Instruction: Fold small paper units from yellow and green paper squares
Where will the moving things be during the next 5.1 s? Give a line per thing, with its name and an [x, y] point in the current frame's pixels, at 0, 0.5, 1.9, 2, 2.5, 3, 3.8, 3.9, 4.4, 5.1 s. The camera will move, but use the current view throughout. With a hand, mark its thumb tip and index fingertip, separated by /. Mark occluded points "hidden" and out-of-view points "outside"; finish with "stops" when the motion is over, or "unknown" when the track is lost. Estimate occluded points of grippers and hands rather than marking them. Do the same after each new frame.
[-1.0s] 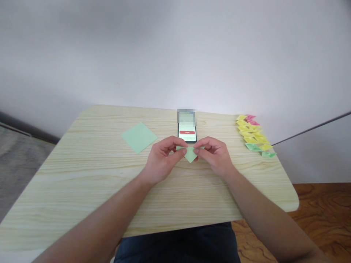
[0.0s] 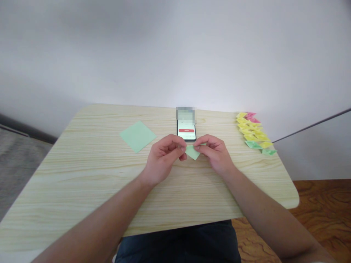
folded green paper: [192, 152] [191, 152] [190, 148] [190, 149] [189, 147] [190, 146] [189, 145] [190, 147] [189, 145] [187, 142]

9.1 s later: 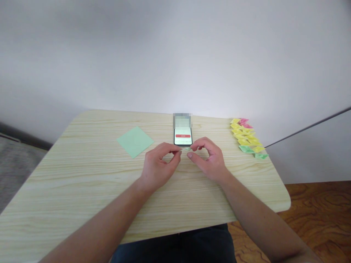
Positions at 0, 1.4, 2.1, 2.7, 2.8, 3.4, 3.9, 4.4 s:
left hand: [179, 153]/[181, 151] [180, 154]/[181, 151] [179, 154]/[180, 153] [179, 155]/[180, 153] [180, 154]/[181, 153] [177, 152]/[181, 146] [178, 146]/[181, 139] [178, 146]/[184, 140]
right hand: [191, 154]/[191, 149] [189, 156]/[188, 151] [188, 158]/[188, 152] [188, 159]/[189, 153] [188, 158]/[189, 152] [187, 159]/[186, 151] [184, 163]/[183, 150] [180, 169]/[177, 154]

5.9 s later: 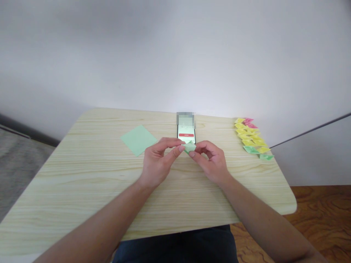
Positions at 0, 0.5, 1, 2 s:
folded green paper: [190, 147] [193, 153] [195, 154] [196, 155]
left hand: [184, 149]/[183, 144] [187, 152]/[189, 147] [188, 156]/[191, 149] [189, 165]/[199, 161]
right hand: [192, 155]/[194, 151] [196, 150]/[195, 144] [201, 147]/[198, 143] [200, 150]/[202, 147]

